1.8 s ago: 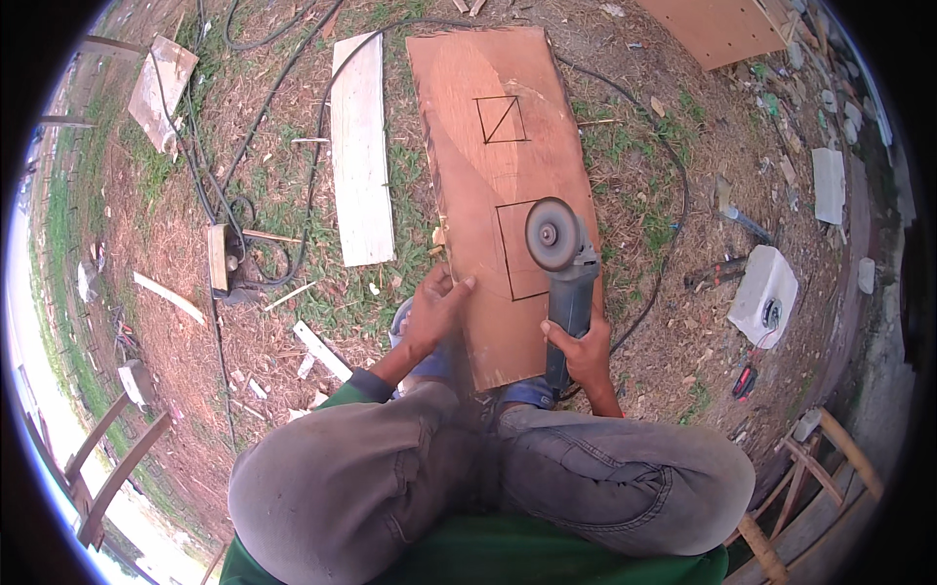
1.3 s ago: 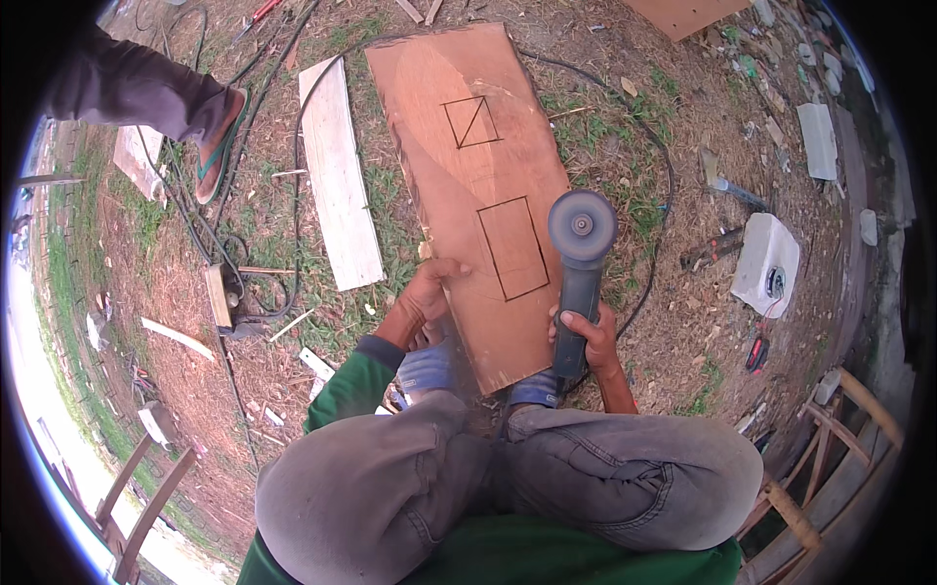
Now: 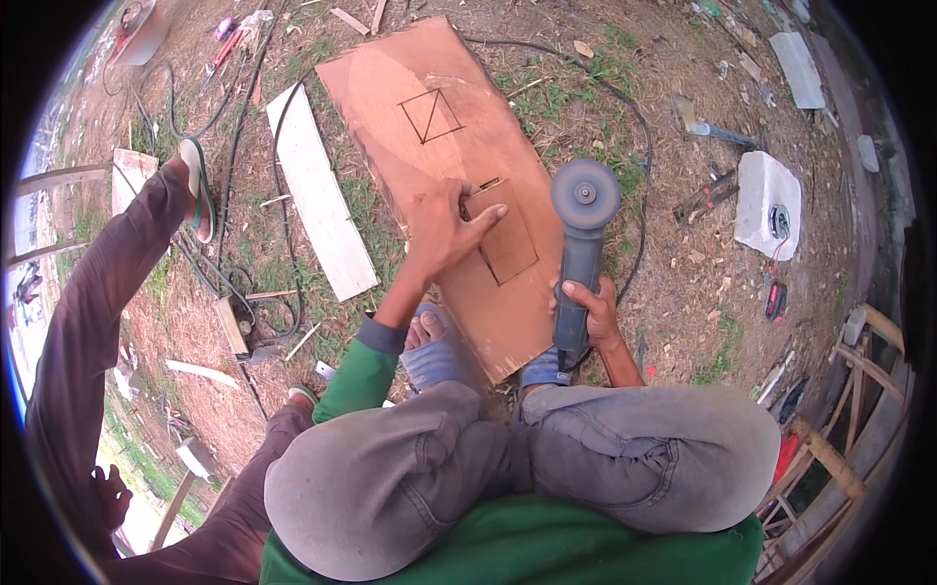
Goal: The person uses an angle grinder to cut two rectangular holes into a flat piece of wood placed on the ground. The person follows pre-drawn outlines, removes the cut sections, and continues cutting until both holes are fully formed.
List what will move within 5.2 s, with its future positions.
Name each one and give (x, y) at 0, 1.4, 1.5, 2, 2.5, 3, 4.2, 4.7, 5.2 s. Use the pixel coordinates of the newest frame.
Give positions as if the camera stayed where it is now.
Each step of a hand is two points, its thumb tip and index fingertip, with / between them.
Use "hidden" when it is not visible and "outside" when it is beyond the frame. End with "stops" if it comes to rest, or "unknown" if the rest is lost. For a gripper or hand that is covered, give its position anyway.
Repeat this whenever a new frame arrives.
gray corded angle grinder: (581, 249) (579, 244) (575, 240) (548, 246) (540, 242) (534, 243) (530, 246) (532, 246) (526, 255)
large reddish plywood panel: (457, 170) (457, 170) (457, 170) (463, 179) (462, 180) (462, 181) (462, 181) (459, 183) (456, 189)
small rectangular plywood piece: (502, 234) (354, 261) stops
left hand: (490, 215)/(468, 191) (511, 298)/(512, 289) (522, 310)/(518, 298) (446, 271)/(441, 262) (445, 275)/(442, 260) (446, 276)/(442, 261) (444, 277)/(444, 262) (438, 277)/(440, 264) (431, 281)/(437, 272)
right hand: (568, 285)/(559, 272) (559, 286)/(560, 277) (555, 287)/(561, 273) (548, 298)/(569, 266) (545, 293)/(569, 260) (540, 295)/(568, 267) (535, 297)/(565, 269) (537, 300)/(568, 270) (532, 309)/(567, 276)

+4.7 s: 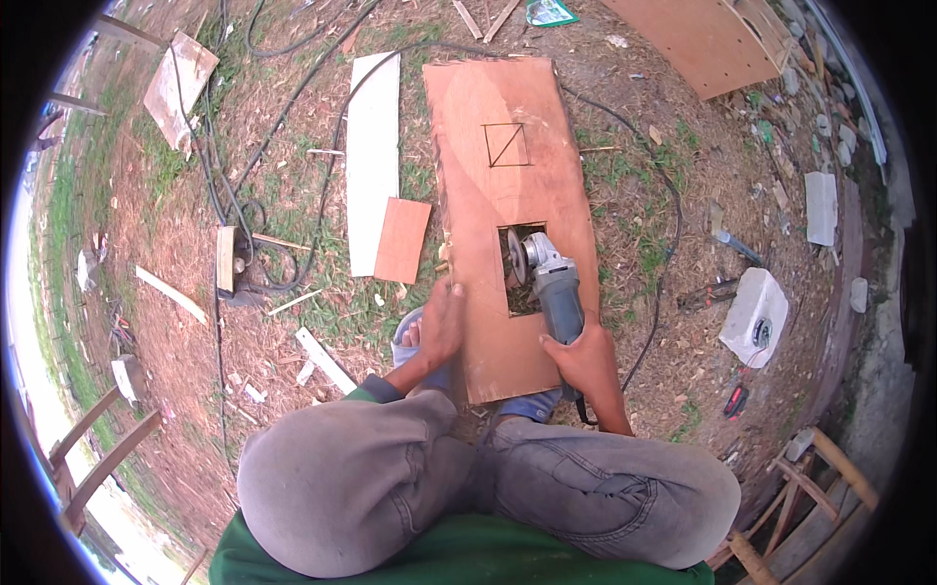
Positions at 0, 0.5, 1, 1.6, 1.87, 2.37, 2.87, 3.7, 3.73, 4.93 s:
gray corded angle grinder: (555, 290) (547, 295) (581, 304) (667, 314) (703, 309) (700, 323) (657, 304) (531, 239) (530, 240) (521, 249)
large reddish plywood panel: (512, 209) (509, 214) (509, 212) (510, 180) outside (514, 163) (455, 245) (483, 256) (483, 256) (481, 249)
left hand: (457, 288)/(460, 276) (450, 289)/(455, 283) (443, 278)/(440, 272) (435, 101)/(446, 125) outside (423, 221)/(465, 199) (387, 284)/(375, 257) (448, 278)/(457, 270) (451, 282)/(458, 274) (461, 298)/(466, 284)
right hand: (545, 339)/(577, 321) (539, 345)/(575, 326) (564, 354)/(580, 340) (644, 340)/(645, 335) (679, 334)/(675, 334) (679, 342)/(677, 340) (635, 329)/(639, 322) (520, 290)/(541, 272) (518, 293)/(540, 275) (514, 294)/(534, 275)

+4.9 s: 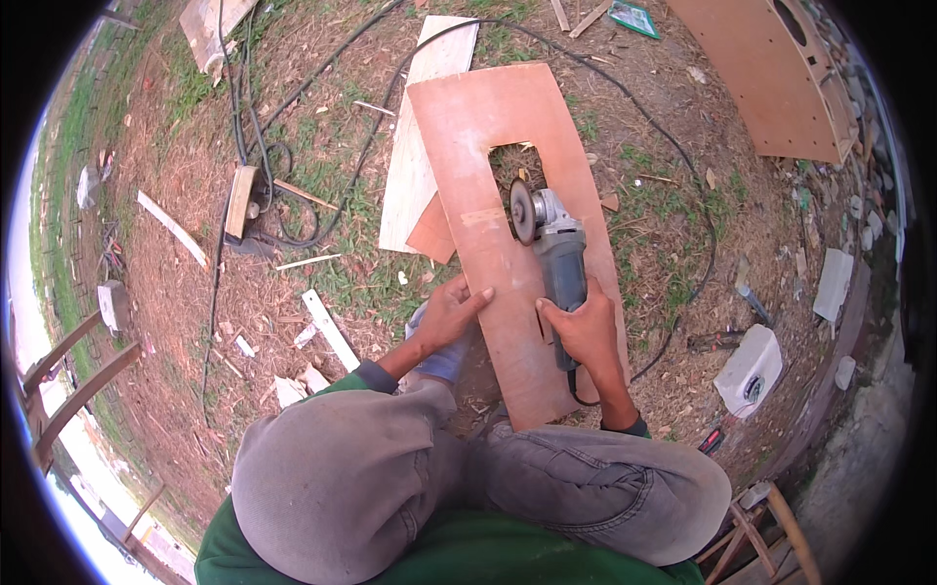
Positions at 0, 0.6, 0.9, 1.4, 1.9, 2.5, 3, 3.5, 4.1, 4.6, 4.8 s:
gray corded angle grinder: (561, 257) (602, 243) (601, 241) (600, 239) (599, 241) (592, 208) (585, 199) (585, 200) (606, 197) (674, 274) (658, 307)
large reddish plywood panel: (523, 249) (533, 249) (533, 249) (533, 250) (532, 249) (534, 248) (535, 248) (534, 249) (537, 240) (575, 280) (564, 277)
left hand: (488, 292)/(494, 277) (487, 290)/(493, 276) (487, 290)/(493, 276) (487, 289)/(493, 277) (486, 289)/(492, 275) (487, 288)/(492, 275) (485, 288)/(493, 275) (485, 288)/(493, 275) (486, 280)/(496, 273) (517, 367)/(522, 372) (414, 221)/(389, 214)
right hand: (544, 302)/(567, 286) (588, 287)/(608, 266) (589, 285)/(609, 264) (589, 282)/(608, 260) (589, 283)/(607, 262) (580, 253)/(598, 240) (575, 243)/(591, 234) (576, 242)/(591, 231) (586, 237)/(600, 230) (642, 307)/(654, 300) (626, 340)/(636, 332)

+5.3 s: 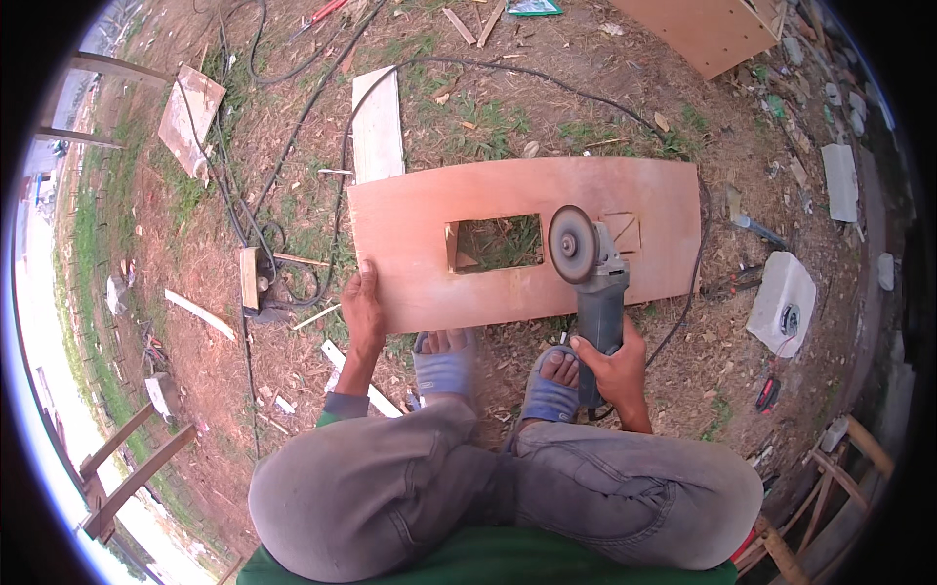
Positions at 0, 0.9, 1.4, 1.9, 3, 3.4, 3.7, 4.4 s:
gray corded angle grinder: (599, 295) (552, 283) (551, 281) (550, 280) (553, 284) (551, 281) (559, 277) (558, 274)
large reddish plywood panel: (542, 240) (561, 225) stops
left hand: (366, 259)/(387, 274) (448, 301)/(439, 298) stops
right hand: (576, 337)/(594, 320) (544, 331)/(566, 305) (542, 328)/(565, 299) (542, 329)/(568, 304) (543, 334)/(566, 312) (543, 331)/(569, 311) (552, 327)/(576, 309) (553, 321)/(578, 290)

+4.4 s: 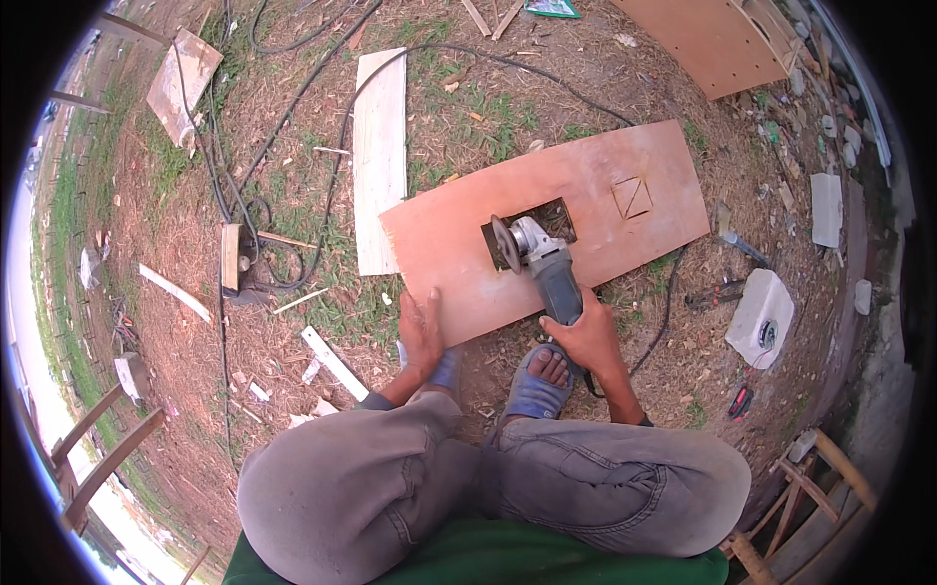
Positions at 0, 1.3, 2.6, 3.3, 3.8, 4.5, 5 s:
gray corded angle grinder: (550, 273) (579, 261) (636, 322) (632, 308) (548, 298) stops
large reddish plywood panel: (559, 222) (561, 222) (618, 225) (553, 192) (504, 190) stops
left hand: (433, 290)/(424, 288) (428, 292)/(425, 288) (509, 360)/(507, 373) (467, 263)/(476, 285) (456, 273)/(457, 279) stops
right hand: (544, 319)/(569, 291) (571, 308)/(594, 280) (605, 351)/(617, 341) (602, 341)/(615, 327) (530, 341)/(550, 324) (530, 348)/(557, 324) (530, 349)/(557, 327)

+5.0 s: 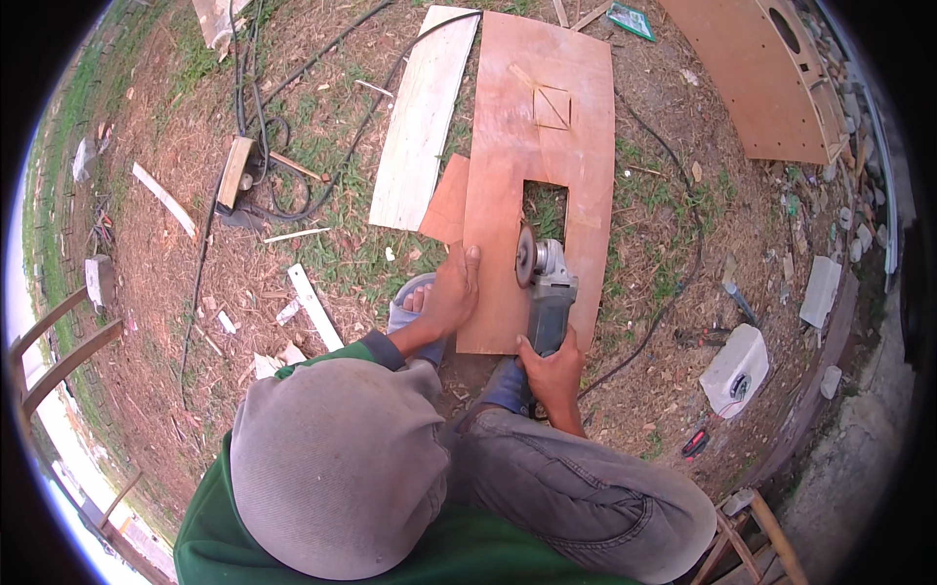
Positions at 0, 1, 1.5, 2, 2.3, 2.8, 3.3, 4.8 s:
gray corded angle grinder: (549, 298) (551, 303) (551, 298) (550, 299) (550, 299) (551, 294) (551, 288) (592, 295)
left hand: (475, 248)/(469, 253) (473, 247)/(471, 251) (473, 247)/(472, 251) (474, 248)/(470, 252) (474, 248)/(472, 252) (474, 250)/(470, 253) (475, 250)/(471, 254) (492, 260)/(471, 244)
right hand: (521, 341)/(551, 326) (524, 344)/(550, 327) (524, 339)/(550, 325) (524, 338)/(547, 327) (525, 339)/(549, 325) (523, 337)/(550, 324) (524, 329)/(550, 319) (566, 333)/(584, 321)

